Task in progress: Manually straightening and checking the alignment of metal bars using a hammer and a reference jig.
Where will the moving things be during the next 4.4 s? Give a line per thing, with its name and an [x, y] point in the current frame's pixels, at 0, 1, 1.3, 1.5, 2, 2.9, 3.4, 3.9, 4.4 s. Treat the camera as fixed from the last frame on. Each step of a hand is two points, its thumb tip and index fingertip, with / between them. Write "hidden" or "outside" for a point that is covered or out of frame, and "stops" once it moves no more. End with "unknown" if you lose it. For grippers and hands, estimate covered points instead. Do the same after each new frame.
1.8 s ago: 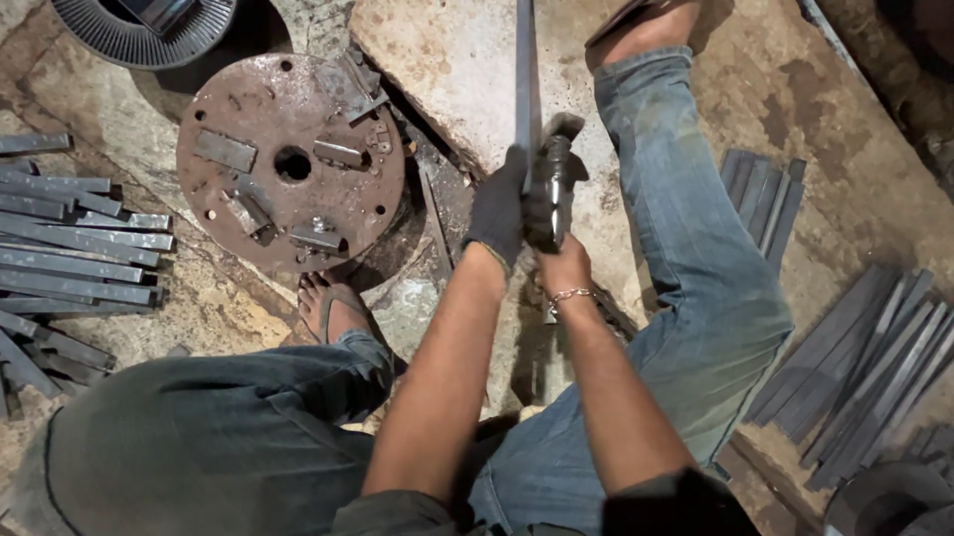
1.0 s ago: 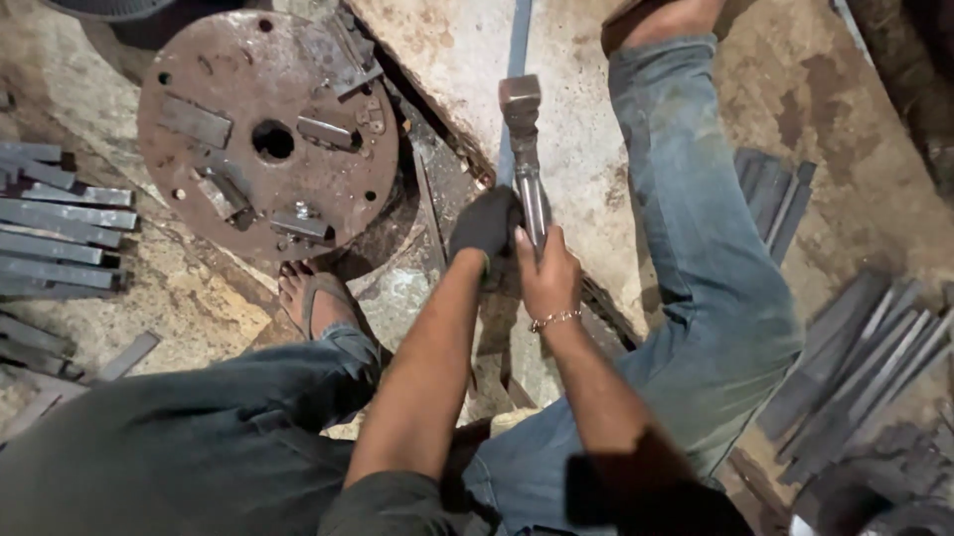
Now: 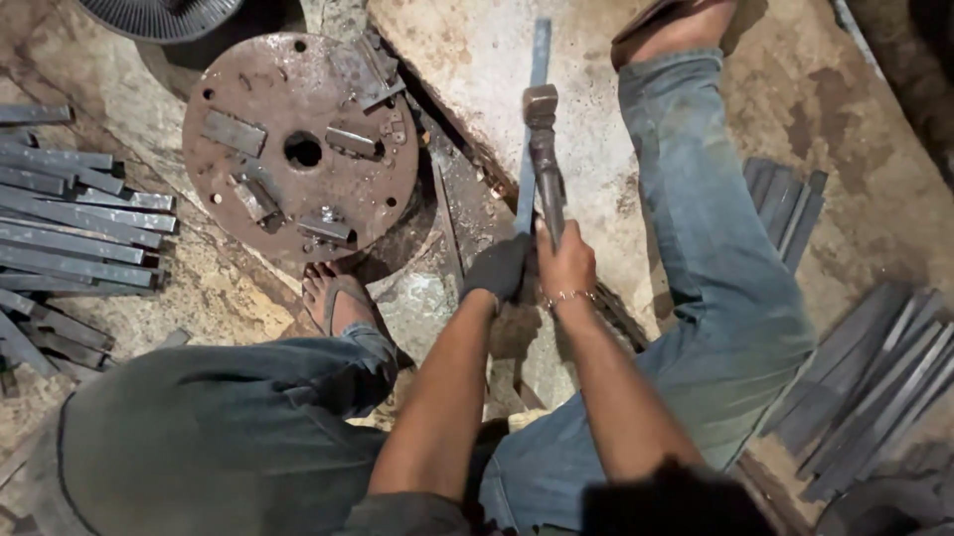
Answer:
blue-grey flat steel bar: [529, 149] [534, 210] [528, 126] [545, 76] [553, 74] [527, 118] [532, 149] [543, 187] [543, 226]
metal-handled hammer: [547, 171] [563, 166] [576, 183] [575, 192] [575, 175] [621, 170] [547, 162] [578, 170] [568, 177]
left hand: [525, 235]/[524, 259] [536, 317]/[527, 335] [523, 219]/[520, 235] [535, 140]/[564, 172] [549, 113]/[591, 121] [525, 204]/[526, 219] [535, 213]/[531, 214] [538, 277]/[539, 302] [546, 331]/[540, 359]
right hand: [540, 226]/[560, 232] [550, 207]/[566, 223] [558, 217]/[570, 230] [563, 226]/[567, 230] [560, 240]/[569, 237] [578, 218]/[577, 227] [540, 229]/[559, 231] [560, 227]/[572, 227] [556, 223]/[572, 237]

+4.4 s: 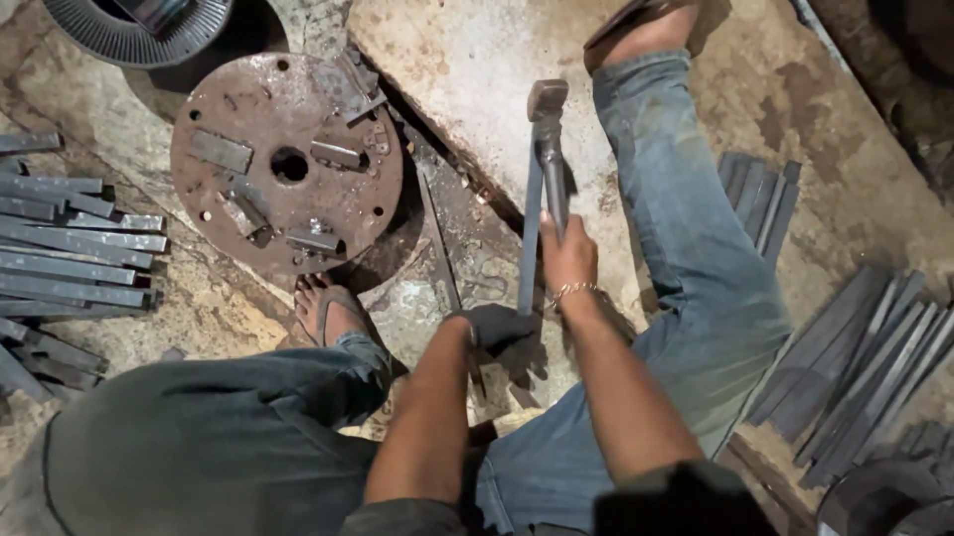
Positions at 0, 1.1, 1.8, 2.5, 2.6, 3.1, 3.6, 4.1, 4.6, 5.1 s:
blue-grey flat steel bar: [532, 219] [541, 78] [549, 75] [587, 129] [614, 155] [574, 190] [526, 125] [530, 133] [518, 125] [502, 132]
metal-handled hammer: [552, 168] [588, 192] [574, 192] stops
left hand: [540, 321]/[536, 349] [533, 146]/[566, 168] [541, 128]/[564, 160] [611, 163]/[594, 221] [589, 133]/[582, 171] [540, 202]/[529, 201] [505, 149]/[537, 184] [516, 132]/[557, 153] [502, 128]/[553, 136] [500, 199]/[522, 219]
right hand: [544, 215]/[561, 229] [568, 216]/[568, 236] [563, 249]/[572, 230] [609, 197]/[605, 153] [626, 174]/[631, 160] [627, 184]/[626, 167] [545, 195]/[553, 178] [553, 194]/[556, 182] [586, 188]/[594, 187] [567, 232]/[584, 228]

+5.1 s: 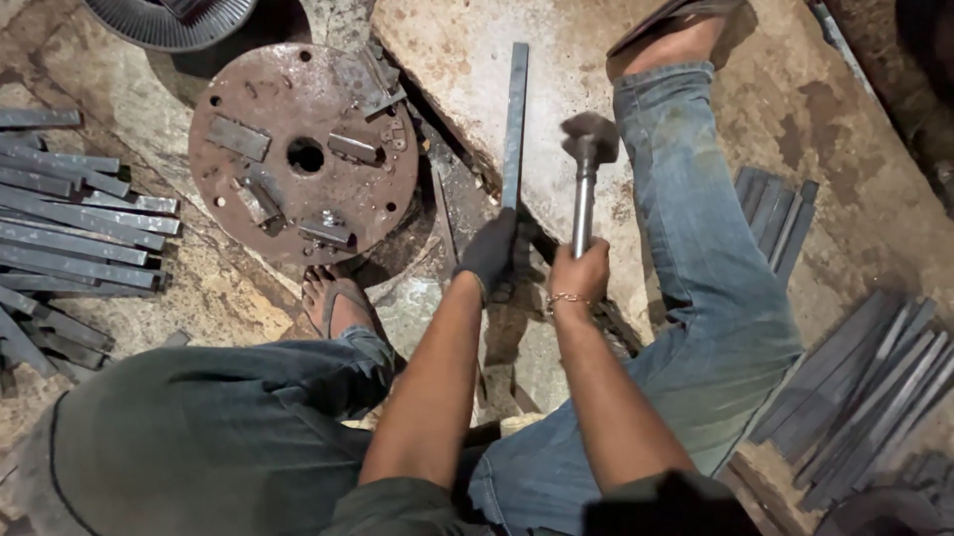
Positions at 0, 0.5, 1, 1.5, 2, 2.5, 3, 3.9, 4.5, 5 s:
blue-grey flat steel bar: [513, 141] [526, 175] [537, 177] [531, 151] [539, 85] [534, 76] [515, 150] [514, 186] [518, 194] [522, 193]
metal-handled hammer: [584, 201] [602, 154] [594, 137] [572, 170] [569, 183] [567, 176] [614, 136] [554, 156] [586, 173] [607, 180]
left hand: [507, 208]/[529, 230] [517, 243]/[533, 269] [520, 243]/[539, 269] [519, 211]/[537, 242] [536, 114]/[577, 124] [526, 122]/[548, 157] [513, 236]/[519, 258] [523, 263]/[520, 294] [526, 281]/[512, 304] [498, 261]/[498, 273]
right hand: [574, 244]/[591, 240] [577, 194]/[584, 194] [558, 193]/[568, 209] [561, 213]/[561, 237] [547, 242]/[551, 240] [545, 231]/[552, 236] [572, 192]/[563, 208] [542, 199]/[553, 216] [552, 209]/[580, 196] [522, 190]/[532, 192]

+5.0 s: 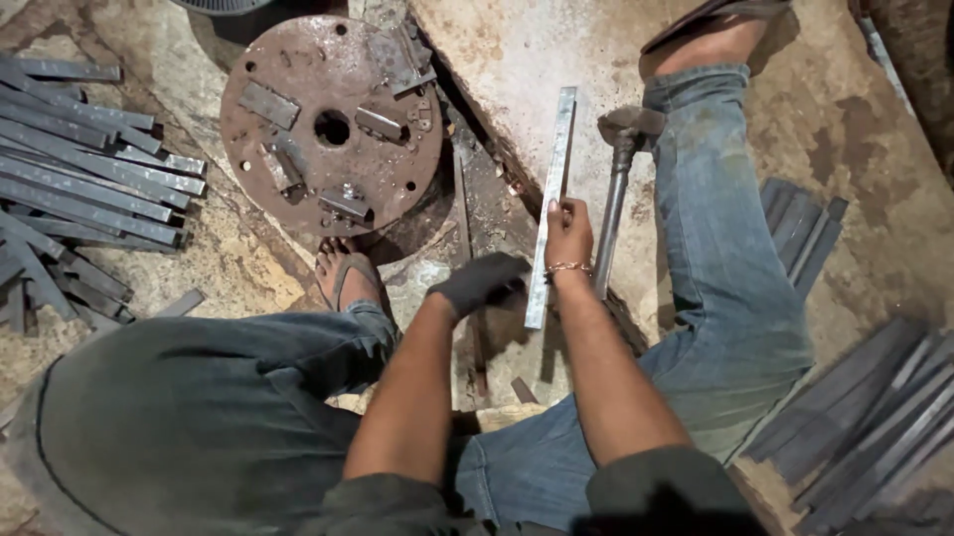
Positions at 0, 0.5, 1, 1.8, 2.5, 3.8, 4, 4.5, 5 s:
blue-grey flat steel bar: [552, 205] [614, 235] [608, 250] [620, 240] [628, 233] [627, 233] [628, 233] [625, 229] [669, 246]
long rusty reference bar: [468, 265] [479, 283] [547, 254] [603, 211] [615, 213] [618, 215] [619, 218] [617, 222] [615, 225]
left hand: [525, 270]/[522, 282] [488, 286]/[474, 283] [553, 227]/[536, 209] [602, 197]/[602, 187] [613, 197]/[618, 195] stops
right hand: [552, 203]/[561, 205] [610, 277]/[622, 262] [610, 252]/[612, 236] [619, 246]/[626, 219] [629, 243]/[636, 218] [627, 241]/[631, 216] [627, 241]/[632, 214] [626, 246]/[631, 219] [680, 253]/[676, 227]

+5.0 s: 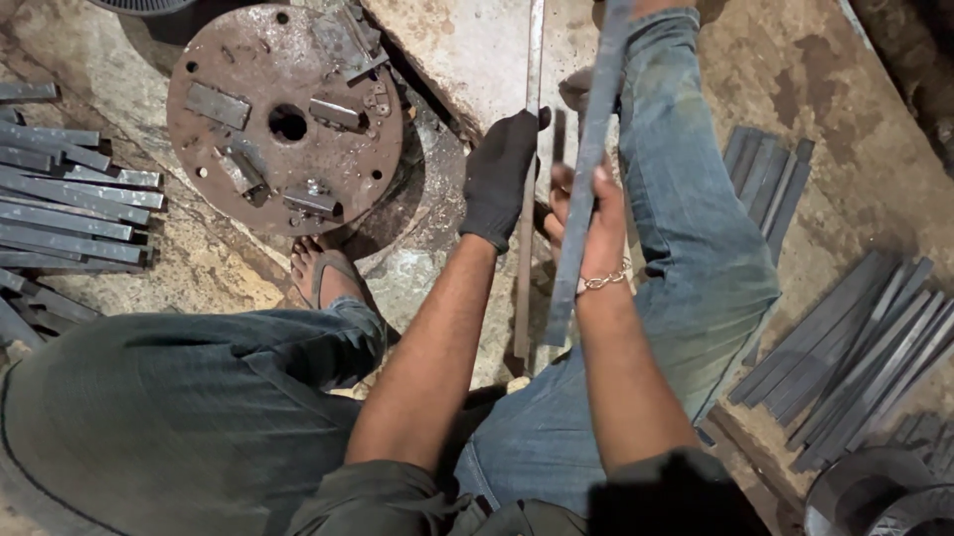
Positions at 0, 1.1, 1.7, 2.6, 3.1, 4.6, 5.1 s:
blue-grey flat steel bar: [587, 167] [553, 162] [553, 166] [371, 208] [344, 155] [276, 142] [281, 162]
metal-handled hammer: [575, 146] [575, 146] [575, 146] [575, 146] [575, 146] [358, 199] [351, 204]
long rusty reference bar: [531, 149] [535, 150] [535, 154] [437, 278] [405, 275] stops
left hand: [528, 122]/[537, 120] [535, 136]/[540, 136] [532, 135]/[539, 139] [440, 275]/[432, 278] [353, 244]/[352, 238] [259, 241]/[259, 246] [254, 251]/[259, 251]
right hand: [597, 171]/[593, 147] [554, 166]/[560, 147] [556, 169]/[561, 151] [424, 245]/[418, 221] [343, 176]/[326, 174] [370, 259]/[400, 255] [348, 266]/[382, 246]

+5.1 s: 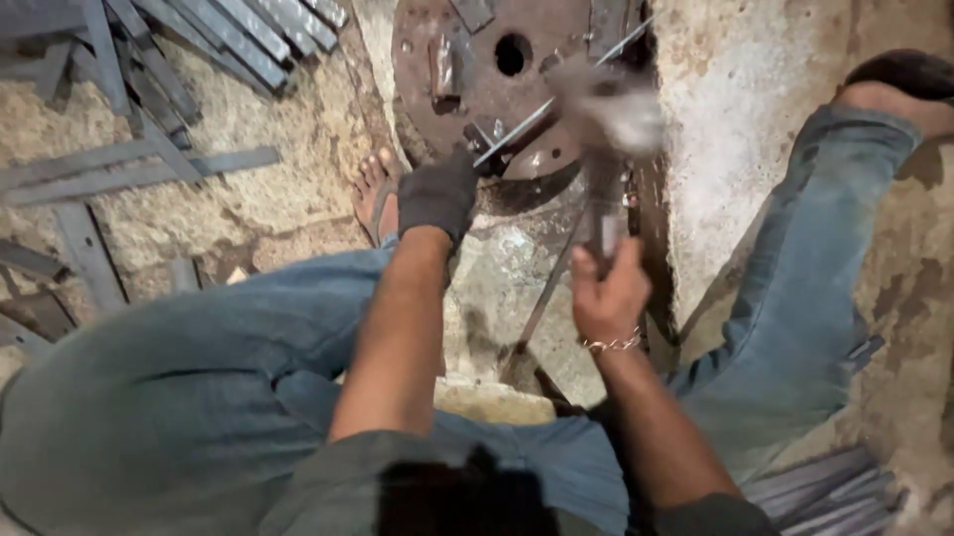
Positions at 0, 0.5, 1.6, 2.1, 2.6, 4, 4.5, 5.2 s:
blue-grey flat steel bar: [549, 107] [536, 102] [541, 109] [560, 95] [567, 92] [532, 119] [548, 84] [564, 75]
metal-handled hammer: [602, 194] [553, 192] [597, 183] [592, 183] [590, 195] [616, 159] [642, 170] [565, 180]
left hand: [465, 163]/[460, 162] [461, 185]/[457, 179] [465, 168]/[458, 170] [490, 154]/[474, 148] [481, 151]/[475, 148] [445, 173]/[413, 143] [469, 165]/[458, 169] [495, 137]/[483, 140]
right hand: [578, 249]/[604, 248] [554, 239]/[577, 237] [576, 247]/[593, 246] [578, 242]/[594, 252] [580, 245]/[599, 252] [590, 207]/[613, 213] [603, 217]/[626, 211] [564, 226]/[586, 225]

